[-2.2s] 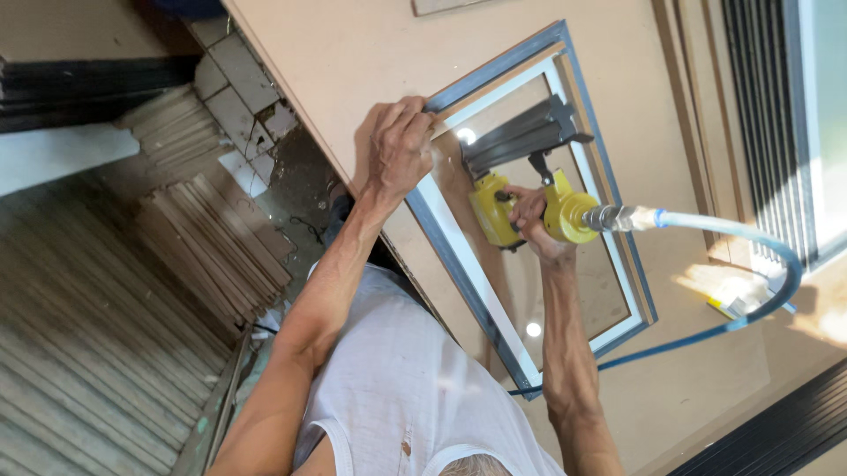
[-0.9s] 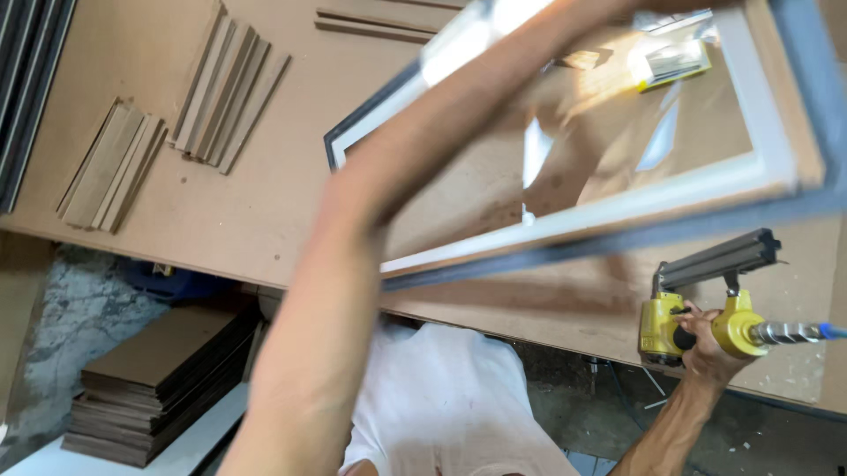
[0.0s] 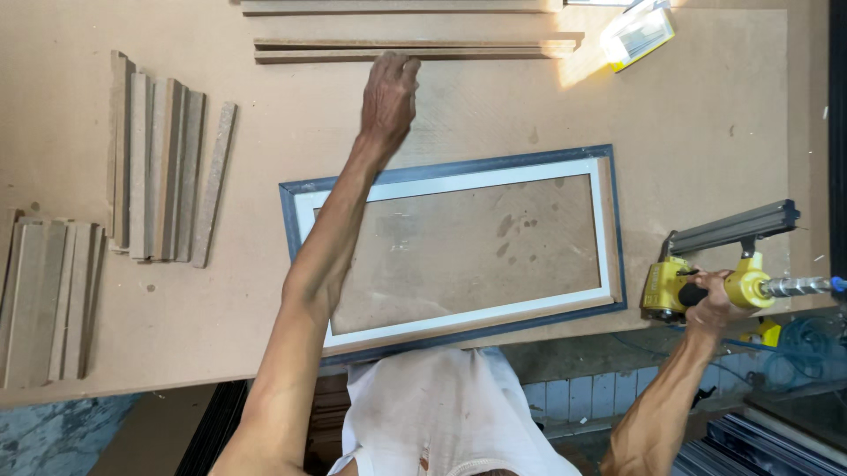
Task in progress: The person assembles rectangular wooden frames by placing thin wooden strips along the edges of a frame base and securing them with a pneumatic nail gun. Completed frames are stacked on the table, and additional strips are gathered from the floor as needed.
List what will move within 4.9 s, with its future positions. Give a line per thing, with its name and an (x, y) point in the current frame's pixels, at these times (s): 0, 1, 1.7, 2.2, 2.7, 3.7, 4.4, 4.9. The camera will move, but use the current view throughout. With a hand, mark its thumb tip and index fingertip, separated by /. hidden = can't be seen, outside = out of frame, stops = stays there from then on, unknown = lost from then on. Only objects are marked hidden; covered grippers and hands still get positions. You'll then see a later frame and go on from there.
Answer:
yellow pneumatic nail gun: (708, 271) (708, 284) (707, 279) (720, 295) (717, 294) (728, 309) (623, 232) (624, 237)
blue-gray rectangular picture frame: (457, 251) (457, 251) (457, 251) (457, 251) (457, 251) (477, 254) (467, 262) (466, 262)
long thin wooden strip: (417, 44) (435, 100) (422, 178) (467, 197) (472, 191) (477, 206) (479, 194) (475, 195)
long thin wooden strip: (417, 57) (433, 102) (375, 135) stops
left hand: (408, 74)/(416, 54) (400, 88)/(415, 85) (424, 165)/(435, 156) (450, 197)/(458, 190) (453, 192)/(465, 185) (493, 197)/(501, 186) (503, 195)/(507, 190) (508, 197)/(509, 194)
right hand: (713, 268)/(731, 267) (713, 285)/(729, 286) (728, 272)/(746, 263) (725, 297)/(741, 293) (726, 293)/(748, 289) (730, 328)/(743, 330) (622, 251)/(633, 247) (624, 256)/(635, 257)

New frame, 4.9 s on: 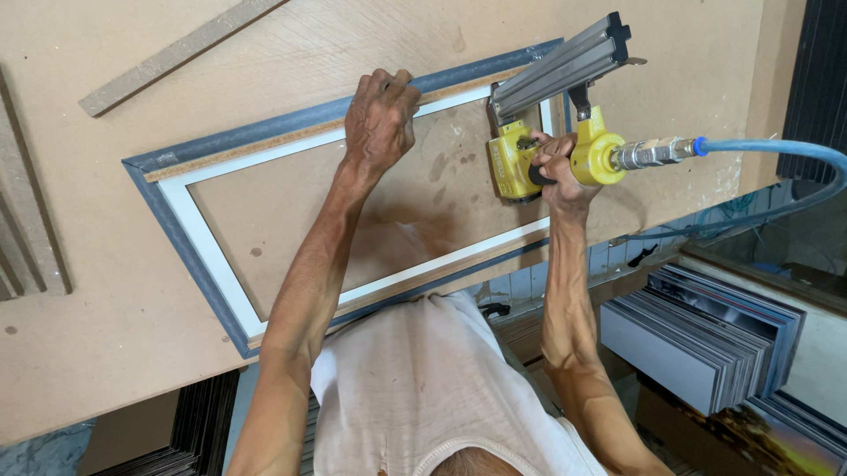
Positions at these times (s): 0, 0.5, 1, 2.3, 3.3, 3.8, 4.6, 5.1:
yellow pneumatic nail gun: (549, 139) (496, 153) (477, 156) (354, 193) (361, 211) (337, 197) (399, 190) (440, 144)
blue-gray rectangular picture frame: (371, 196) (370, 201) (371, 201) (343, 214) (340, 221) (360, 208) (343, 214) (323, 265)
long thin wooden strip: (344, 124) (340, 123) (344, 118) (300, 127) (290, 140) (318, 126) (297, 136) (288, 174)
left hand: (412, 104)/(413, 100) (403, 103)/(407, 91) (372, 105)/(383, 99) (248, 141)/(262, 125) (203, 160)/(212, 142) (254, 143)/(272, 128) (234, 136)/(253, 123) outside
right hand: (550, 161)/(561, 161) (498, 181)/(508, 183) (479, 176)/(486, 178) (364, 217)/(365, 203) (368, 229)/(372, 218) (347, 221)/(349, 208) (409, 210)/(414, 201) (450, 147)/(450, 139)

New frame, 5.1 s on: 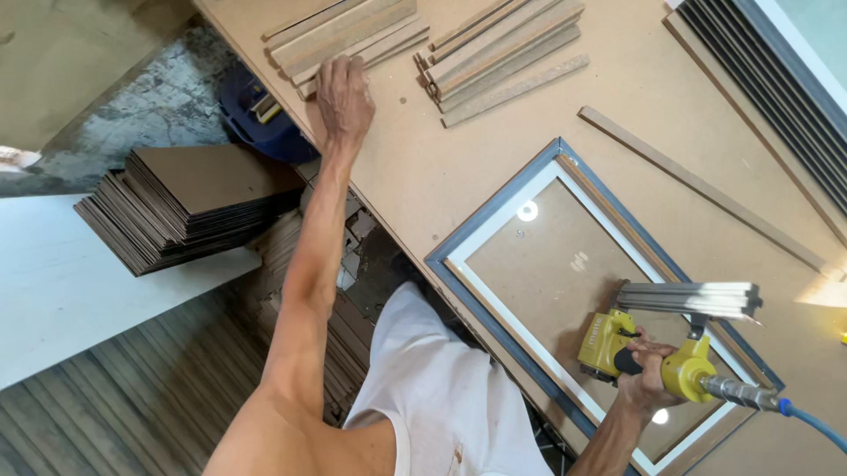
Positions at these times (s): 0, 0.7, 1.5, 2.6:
yellow pneumatic nail gun: (648, 344) (651, 329) (648, 334) (634, 195)
blue-gray rectangular picture frame: (596, 311) (596, 311) (596, 311) (563, 283)
long thin wooden strip: (655, 264) (655, 264) (655, 264) (639, 245)
short thin wooden strip: (371, 56) (397, 109) (504, 207) (516, 216)
left hand: (361, 73)/(362, 55) (386, 141)/(386, 129) (488, 224)/(496, 209) (503, 221)/(506, 205)
right hand: (650, 353)/(663, 350) (652, 343)/(658, 342) (639, 349)/(656, 343) (638, 214)/(649, 203)

